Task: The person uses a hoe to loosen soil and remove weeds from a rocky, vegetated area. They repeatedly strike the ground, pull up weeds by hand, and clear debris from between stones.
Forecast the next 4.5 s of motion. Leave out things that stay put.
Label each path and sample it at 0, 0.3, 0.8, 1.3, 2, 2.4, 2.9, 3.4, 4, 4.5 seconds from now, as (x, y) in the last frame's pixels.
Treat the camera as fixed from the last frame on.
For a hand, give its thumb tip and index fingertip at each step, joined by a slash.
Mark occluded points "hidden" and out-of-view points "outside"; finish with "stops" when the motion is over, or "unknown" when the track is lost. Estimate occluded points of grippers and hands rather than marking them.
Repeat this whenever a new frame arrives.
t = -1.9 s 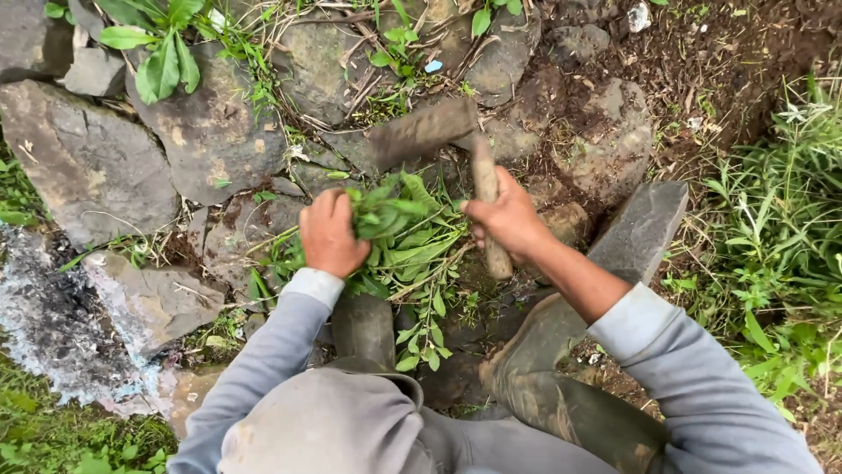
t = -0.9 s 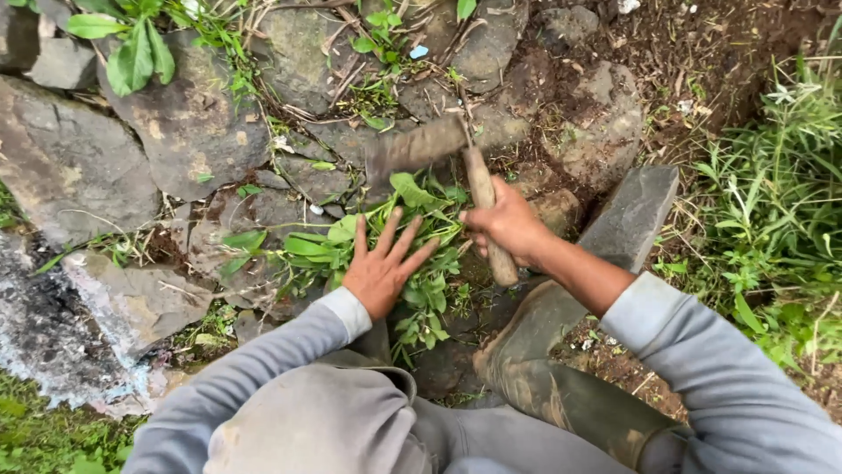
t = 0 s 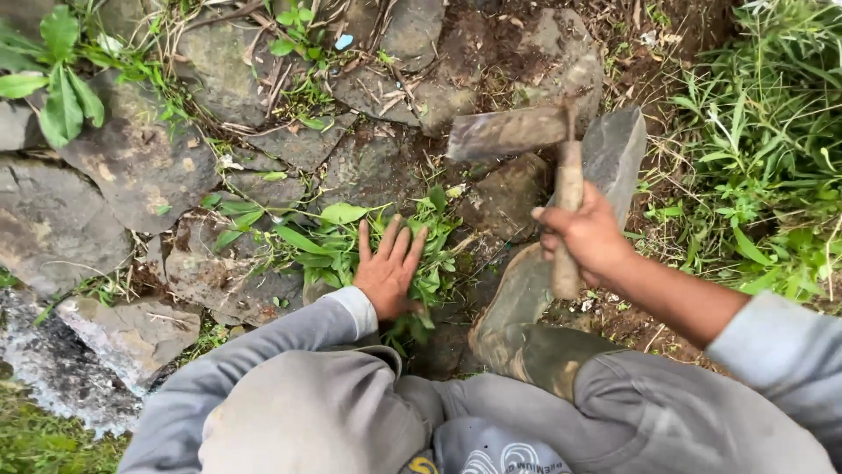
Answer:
hand hoe with wooden handle: (566, 158) (524, 174) (594, 125) (618, 120) (584, 132) (586, 104) (787, 80) outside outside outside
bunch of leafy green weeds: (362, 250) (327, 227) (187, 94) (357, 142) (302, 123) (310, 125) (457, 35) outside outside (783, 166)
left hand: (428, 315)/(423, 229) (390, 228)/(403, 211) (289, 96)/(299, 87) (428, 189)/(474, 194) (394, 150)/(414, 139) (396, 161)/(410, 152) (554, 67)/(554, 25) outside outside outside/(809, 34)
right hand: (536, 214)/(552, 194) (505, 221)/(520, 209) (554, 167)/(569, 149) (573, 156)/(588, 146) (550, 174)/(569, 164) (555, 156)/(571, 143) (721, 114)/(734, 116) outside (833, 199)/(837, 208) outside

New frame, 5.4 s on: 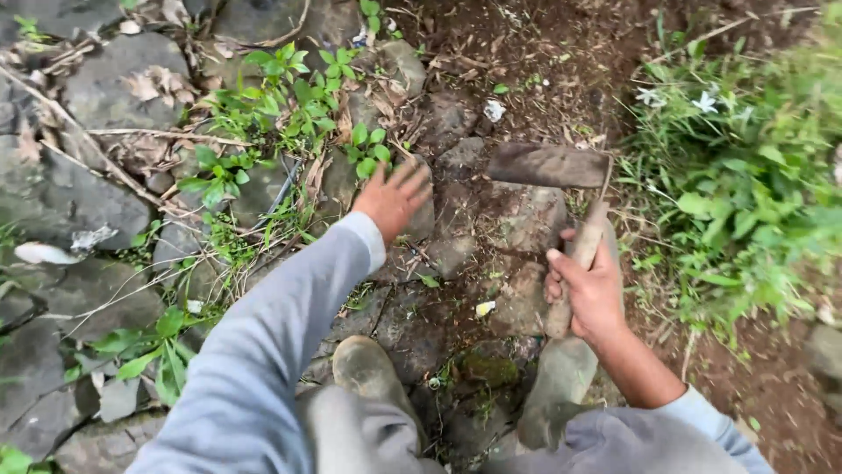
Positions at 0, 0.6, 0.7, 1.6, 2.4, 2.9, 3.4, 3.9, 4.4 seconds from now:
hand hoe with wooden handle: (592, 211) (516, 172) (500, 155) (468, 159) (452, 147) (420, 152) (405, 158) (388, 114) (414, 75)
clump of small green weeds: (283, 105) (283, 105) (283, 105) (283, 105) (274, 99) (268, 100) (235, 127) (210, 159) (210, 159)
left hand: (401, 225)/(432, 201) (371, 180)/(374, 183) (359, 180)/(363, 183) (372, 160)/(368, 134) (321, 148)/(311, 165) (332, 143)/(346, 139) (324, 128)/(331, 127) (303, 123)/(309, 121) (320, 105)/(307, 53)
right hand: (558, 256)/(572, 235) (478, 245)/(486, 211) (467, 227)/(474, 195) (447, 190)/(452, 177) (432, 190)/(441, 173) (402, 196)/(415, 178) (381, 205)/(400, 188) (356, 170)/(379, 151) (381, 118)/(403, 104)

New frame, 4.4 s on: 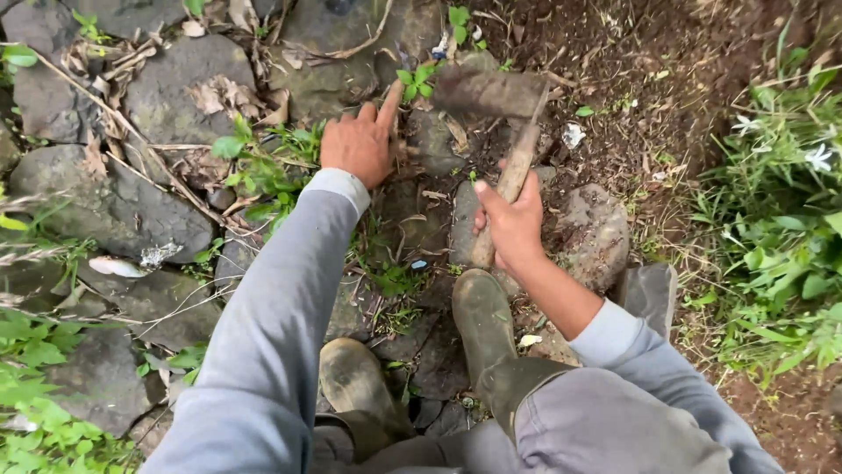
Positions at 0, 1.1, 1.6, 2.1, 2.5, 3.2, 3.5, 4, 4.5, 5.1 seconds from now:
hand hoe with wooden handle: (524, 138) (493, 113) (476, 139) (475, 151) (467, 153) (464, 160) (497, 133) (463, 171) (442, 183) (491, 160)
left hand: (406, 145)/(398, 86) (381, 140)/(383, 134) (381, 144)/(367, 143) (368, 163)/(359, 172) (367, 165)/(359, 180) (370, 174)/(357, 182) (371, 181)/(359, 187) (367, 184)/(359, 190) (372, 200)/(365, 211) (398, 238)/(387, 179)
right hand: (480, 184)/(503, 164) (472, 166)/(486, 146) (457, 193)/(469, 171) (453, 201)/(464, 181) (449, 211)/(460, 191) (456, 201)/(471, 185) (458, 195)/(473, 181) (449, 213)/(459, 195) (435, 246)/(441, 223) (460, 217)/(477, 205)

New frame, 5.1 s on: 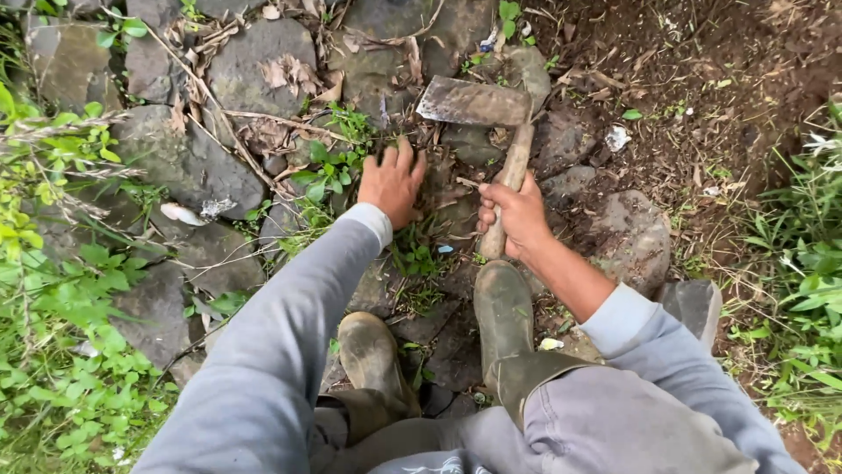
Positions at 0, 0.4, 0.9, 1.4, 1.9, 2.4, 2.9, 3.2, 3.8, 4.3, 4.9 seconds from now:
hand hoe with wooden handle: (517, 138) (489, 189) (490, 198) (503, 144) (495, 132) (455, 110) (435, 126) (464, 123) (458, 135) (437, 150) (422, 156)
clump of small green weeds: (329, 165) (329, 165) (329, 165) (326, 163) (329, 256) stops
long dry twig: (213, 103) (213, 103) (213, 103) (213, 103) (213, 103) (213, 103) (263, 99) (253, 98) stops
left hand: (424, 216)/(419, 157) (396, 246)/(395, 246) (392, 198)/(396, 175) (398, 169)/(384, 147) (344, 162)/(339, 147) (355, 131)/(344, 129) (338, 227)/(333, 225) (387, 168)/(359, 124) (357, 145)/(350, 148) (359, 192)/(332, 167) (338, 186)/(331, 198)
right hand: (482, 192)/(500, 183) (473, 239)/(486, 225) (473, 248)/(484, 232) (473, 193)/(488, 181) (462, 180)/(479, 169) (429, 159)/(441, 143) (413, 178)/(426, 162) (436, 168)/(453, 157) (434, 180)/(448, 165) (421, 202)/(433, 185) (413, 208)/(425, 191)

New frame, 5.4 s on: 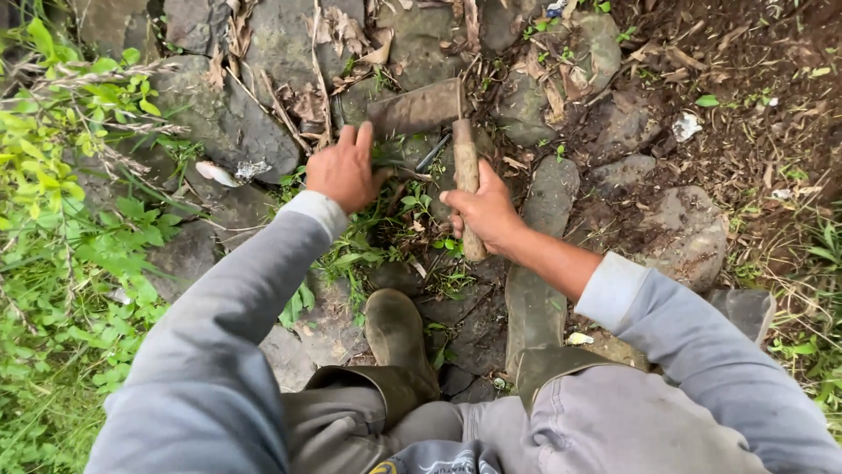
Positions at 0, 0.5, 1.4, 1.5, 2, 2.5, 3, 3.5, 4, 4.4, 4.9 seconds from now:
hand hoe with wooden handle: (459, 134) (456, 129) (464, 141) (468, 136) (487, 146) (479, 102) (507, 126) (487, 126) (478, 157) (473, 130) (396, 155)
clump of small green weeds: (362, 244) (362, 244) (362, 244) (362, 244) (362, 244) (362, 244) (362, 244) (362, 244) (362, 244) (362, 244) (318, 260)
thin dark grey stick: (432, 154) (432, 154) (432, 154) (432, 154) (402, 241) (362, 203) (399, 241) (388, 212) (417, 249) (434, 280) (453, 314)
left hand: (383, 175)/(365, 144) (364, 150)/(359, 162) (397, 203)/(348, 167) (404, 213)/(359, 170) (392, 281)/(382, 286) (445, 187)/(419, 179) (451, 270)/(450, 256) (441, 217)/(416, 213) (451, 268)/(446, 273) (450, 263)/(408, 253) (377, 223)/(376, 228)
right hand: (446, 194)/(458, 175) (441, 188)/(454, 168) (447, 205)/(458, 185) (452, 200)/(463, 180) (477, 212)/(484, 188) (488, 167)/(489, 141) (515, 187)/(518, 164) (501, 189)/(502, 163) (504, 206)/(494, 178) (492, 195)/(486, 170) (429, 207)/(416, 181)

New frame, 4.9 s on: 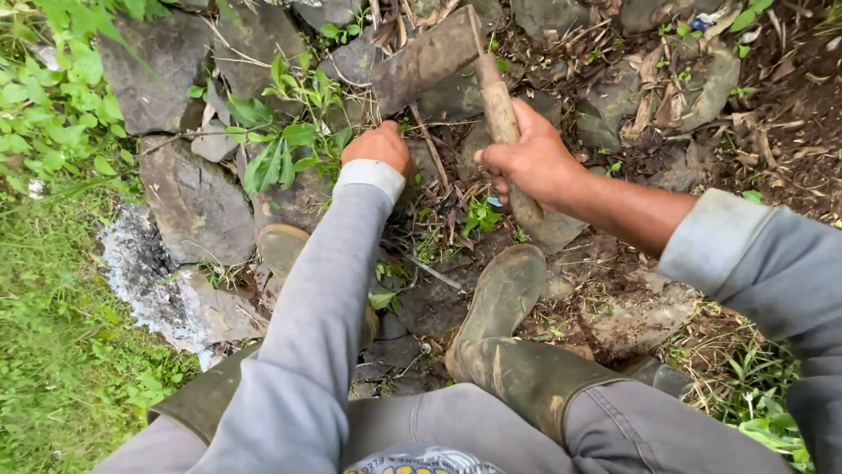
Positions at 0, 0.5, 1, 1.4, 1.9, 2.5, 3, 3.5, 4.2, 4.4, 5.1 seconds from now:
hand hoe with wooden handle: (484, 79) (460, 91) (455, 64) (349, 61) (310, 71) (304, 120) (382, 106) (413, 67) (417, 147) (409, 103) (313, 71)
clump of small green weeds: (329, 147) (301, 153) (246, 93) (287, 181) stops
left hand: (398, 144)/(391, 149) (387, 176)/(380, 183) (326, 136)/(350, 85) (298, 147)/(286, 146) (285, 166)/(294, 168) (291, 168)/(305, 177) (371, 173)/(313, 136) (361, 171)/(365, 171) (387, 210)/(377, 202) (371, 189)/(344, 158) (285, 151)/(281, 148)
right hand: (486, 156)/(486, 120) (465, 165)/(465, 130) (442, 140)/(452, 100) (345, 123)/(355, 81) (312, 133)/(321, 100) (340, 170)/(329, 141) (401, 168)/(402, 141) (404, 130)/(422, 122) (420, 202)/(434, 183) (409, 165)/(421, 149) (319, 137)/(333, 121)

